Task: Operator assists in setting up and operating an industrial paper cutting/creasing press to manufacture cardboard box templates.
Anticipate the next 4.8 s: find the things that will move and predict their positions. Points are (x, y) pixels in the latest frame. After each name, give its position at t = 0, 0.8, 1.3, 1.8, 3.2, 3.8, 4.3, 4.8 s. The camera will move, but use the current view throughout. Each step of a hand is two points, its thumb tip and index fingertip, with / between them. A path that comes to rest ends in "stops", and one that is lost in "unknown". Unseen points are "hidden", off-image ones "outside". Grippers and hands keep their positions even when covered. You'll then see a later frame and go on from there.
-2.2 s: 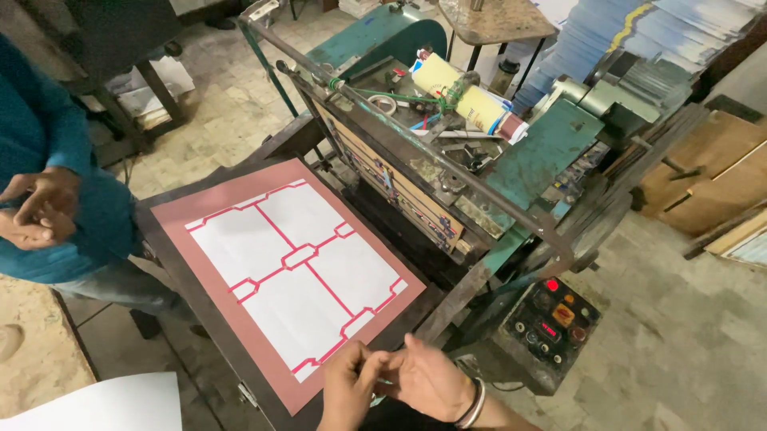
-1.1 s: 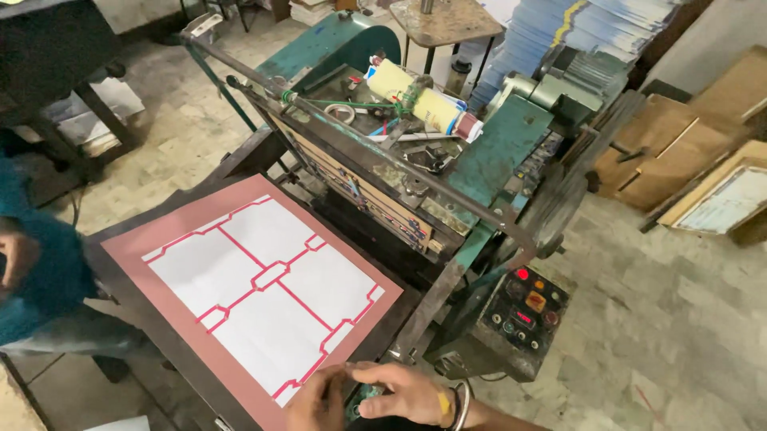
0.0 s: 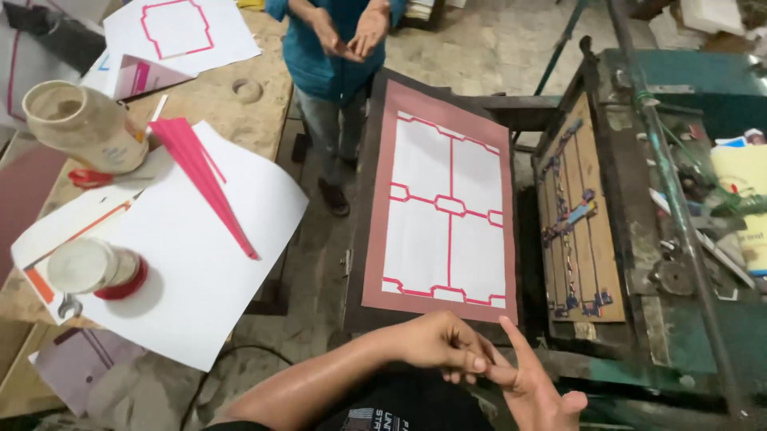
left hand: (480, 361)/(481, 364) (540, 382)/(530, 238) (488, 306)/(496, 226) (510, 330)/(506, 246) (444, 375)/(450, 355) outside outside outside
right hand: (581, 385)/(503, 327) (648, 398)/(594, 251) (636, 410)/(571, 271) (639, 384)/(564, 257) outside/(502, 323) outside/(440, 427) outside outside

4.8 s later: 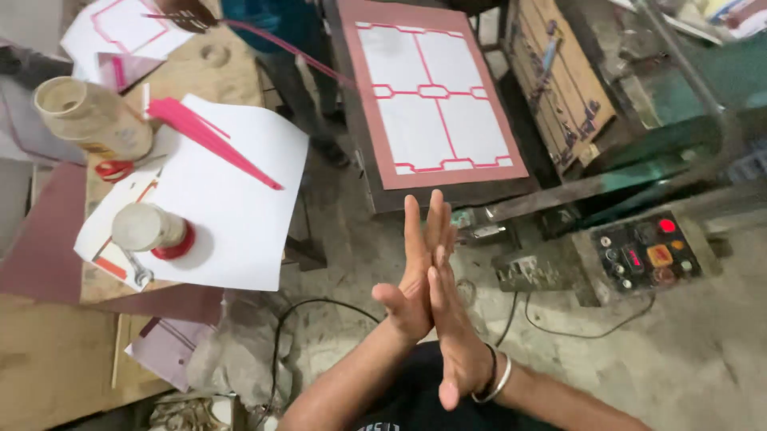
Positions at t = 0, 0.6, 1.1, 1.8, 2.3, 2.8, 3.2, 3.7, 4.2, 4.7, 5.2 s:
left hand: (371, 301)/(411, 200) (408, 260)/(393, 201) (473, 230)/(435, 168) (443, 140)/(427, 133) (507, 110)/(496, 82) (508, 160)/(530, 122) (518, 183)/(568, 123) (533, 74)/(529, 34) (579, 132)/(593, 35) (552, 71)/(538, 59) (564, 104)/(558, 88)
right hand: (452, 398)/(438, 265) (449, 414)/(418, 269) (548, 293)/(473, 216) (540, 153)/(472, 148) (533, 72)/(505, 58) (562, 90)/(549, 92) (656, 59)/(582, 58) (712, 71)/(618, 40) (631, 110)/(570, 79) (528, 144)/(518, 118) (550, 160)/(565, 107)

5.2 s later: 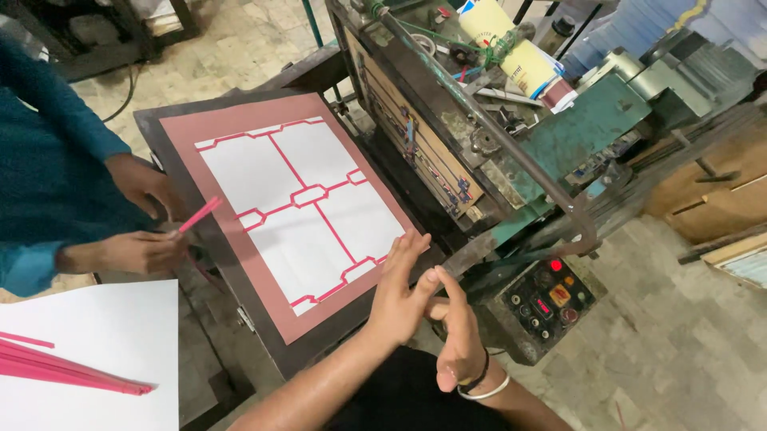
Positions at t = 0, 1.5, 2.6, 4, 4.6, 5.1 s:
left hand: (437, 273)/(424, 238) (338, 302)/(401, 238) (412, 325)/(407, 298) (373, 299)/(388, 318) (409, 324)/(406, 307) (414, 345)/(416, 331)
right hand: (448, 384)/(438, 269) (448, 316)/(370, 313) (478, 297)/(413, 310) (439, 340)/(416, 303) (454, 325)/(407, 315) (460, 322)/(420, 337)

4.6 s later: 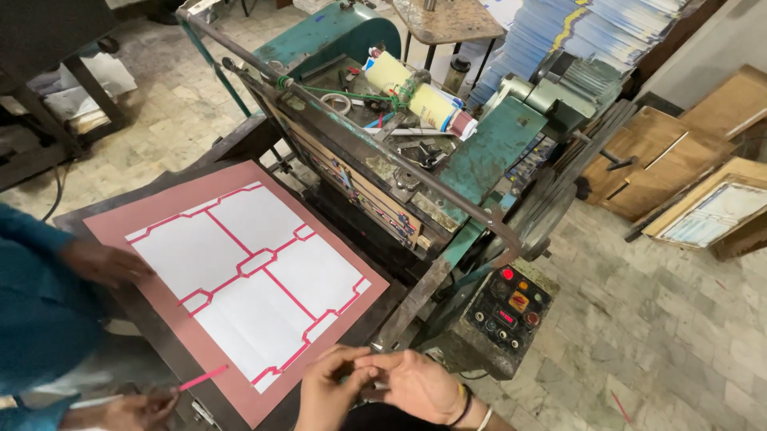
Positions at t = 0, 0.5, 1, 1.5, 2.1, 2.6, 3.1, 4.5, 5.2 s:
left hand: (373, 370)/(368, 353) (381, 390)/(381, 375) (373, 369)/(379, 378) (364, 367)/(376, 380) (380, 372)/(378, 373) (384, 367)/(352, 331) (387, 365)/(343, 322) (386, 367)/(371, 344) (388, 367)/(375, 345)
right hand: (408, 360)/(365, 361) (414, 356)/(383, 380) (410, 346)/(382, 343) (407, 347)/(383, 339) (404, 348)/(380, 338) (394, 360)/(384, 333) (395, 360)/(400, 343) (427, 344)/(439, 324) (440, 328)/(430, 314)

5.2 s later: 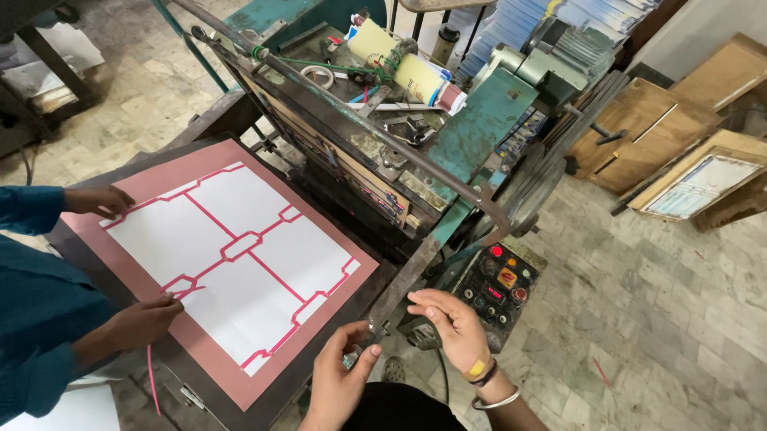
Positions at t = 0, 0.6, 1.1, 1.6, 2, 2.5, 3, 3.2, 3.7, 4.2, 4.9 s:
left hand: (378, 347)/(364, 325) (379, 347)/(365, 326) (386, 350)/(370, 324) (393, 364)/(389, 339) (394, 362)/(393, 340) (392, 363)/(391, 351) (392, 345)/(386, 335) (393, 337)/(364, 315) (382, 366)/(353, 350) (365, 378)/(341, 353) outside/(370, 408)
right hand: (430, 307)/(420, 293) (428, 314)/(441, 277) (415, 320)/(413, 293) (400, 348)/(389, 308) (392, 350)/(388, 307) (398, 350)/(384, 316) (416, 318)/(411, 309) (415, 322)/(402, 311) (399, 337)/(396, 317) (395, 346)/(387, 333) outside/(394, 402)

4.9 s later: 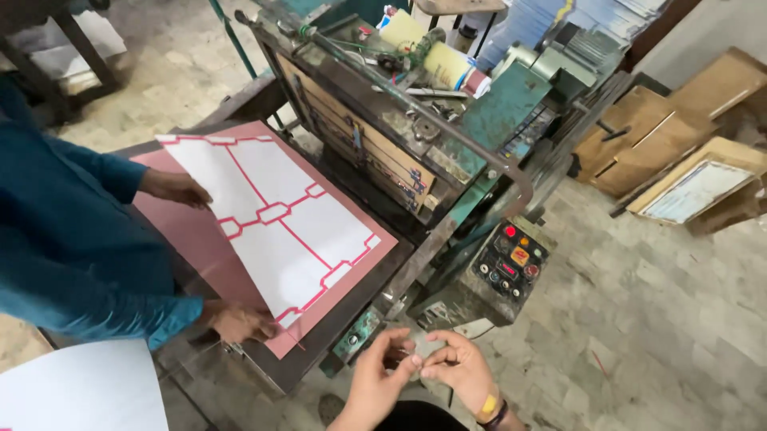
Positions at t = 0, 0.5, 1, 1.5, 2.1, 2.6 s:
left hand: (417, 360)/(407, 333) (372, 371)/(362, 348) (356, 380)/(344, 352) (381, 369)/(371, 342) (378, 364)/(369, 341) (307, 345)/(261, 348)
right hand: (428, 369)/(425, 337) (377, 362)/(368, 358) (360, 379)/(349, 366) (386, 373)/(390, 342) (388, 364)/(382, 355) (399, 322)/(394, 303)

